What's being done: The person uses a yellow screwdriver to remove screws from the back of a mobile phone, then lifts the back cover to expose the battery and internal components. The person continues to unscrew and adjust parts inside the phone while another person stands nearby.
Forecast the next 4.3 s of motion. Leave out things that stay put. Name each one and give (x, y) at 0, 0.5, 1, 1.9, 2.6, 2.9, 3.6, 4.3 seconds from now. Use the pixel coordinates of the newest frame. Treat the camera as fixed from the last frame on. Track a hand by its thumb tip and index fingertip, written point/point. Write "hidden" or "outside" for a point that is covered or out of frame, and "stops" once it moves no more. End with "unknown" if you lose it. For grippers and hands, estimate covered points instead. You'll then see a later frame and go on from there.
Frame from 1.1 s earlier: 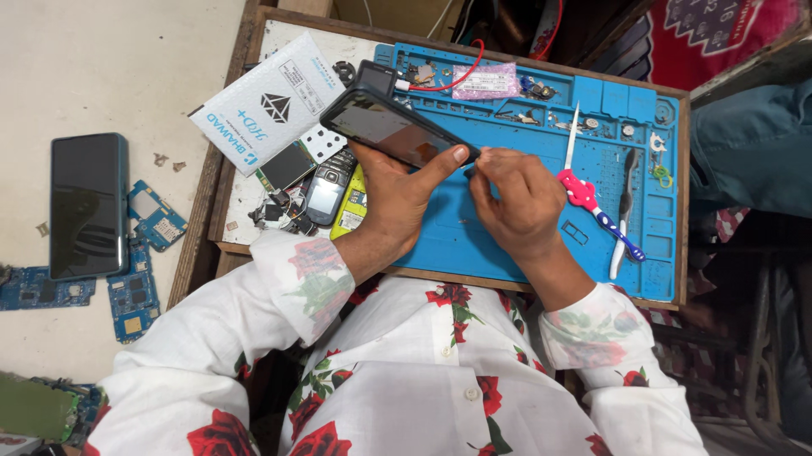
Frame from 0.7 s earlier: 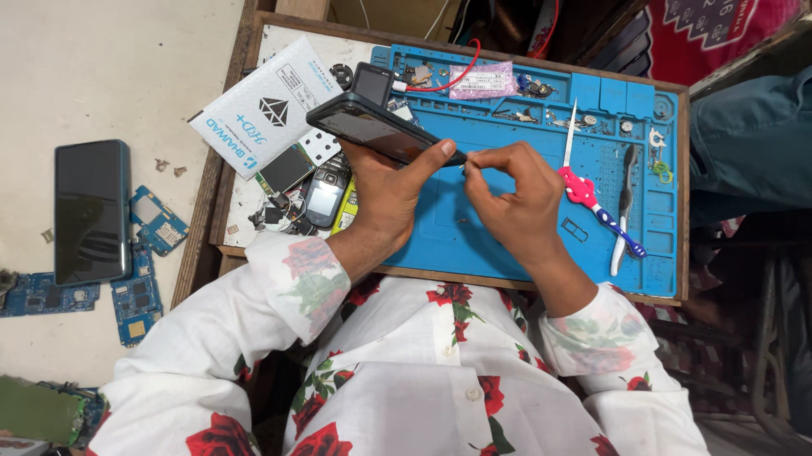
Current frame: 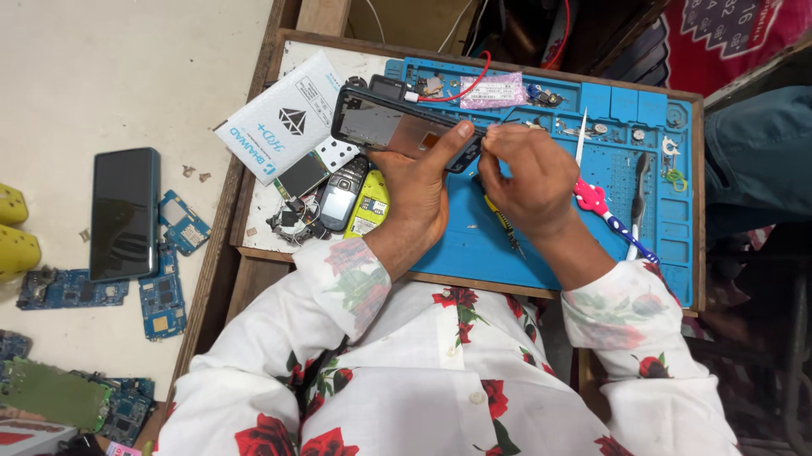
black smartphone with exposed battery: (406, 132) (408, 129) (413, 122) (395, 122) (439, 129) (451, 139) (468, 147) (456, 146)
yellow and black screwdriver: (497, 213) (497, 213) (497, 213) (497, 213) (497, 213) (497, 213) (509, 224) (568, 180)
left hand: (462, 134)/(404, 109) (463, 149)/(401, 100) (461, 148)/(403, 87) (444, 132)/(395, 96) (483, 151)/(415, 86) (461, 167)/(465, 110) (413, 131)/(508, 111) (410, 122)/(475, 105)
right hand: (488, 142)/(493, 141) (498, 162)/(514, 153) (509, 167)/(525, 164) (479, 152)/(487, 142) (522, 178)/(533, 169) (529, 214)/(533, 192) (503, 230)/(510, 204) (547, 194)/(606, 149)

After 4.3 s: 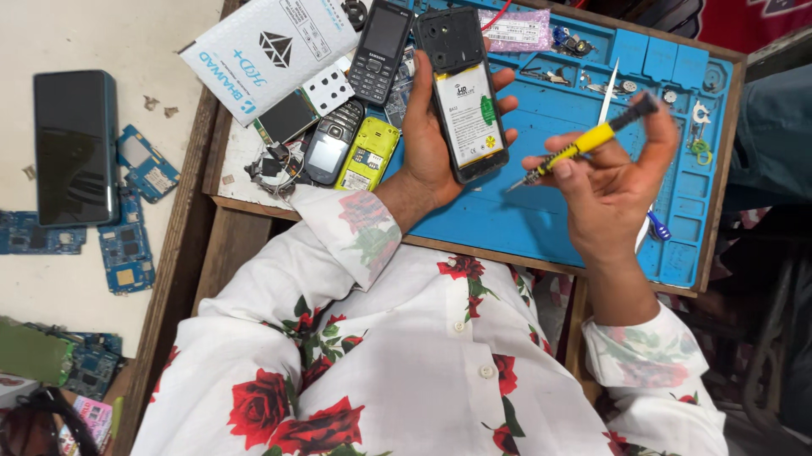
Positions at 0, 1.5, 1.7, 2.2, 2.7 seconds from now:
yellow and black screwdriver: (585, 143) (518, 176) (518, 172) (531, 151) (548, 145)
left hand: (413, 62)/(489, 46) (412, 62)/(482, 67) (413, 63)/(483, 68) stops
right hand: (559, 158)/(632, 111) (500, 180)/(570, 169) (504, 187)/(559, 170) (528, 157)/(593, 133) (552, 155)/(616, 122)

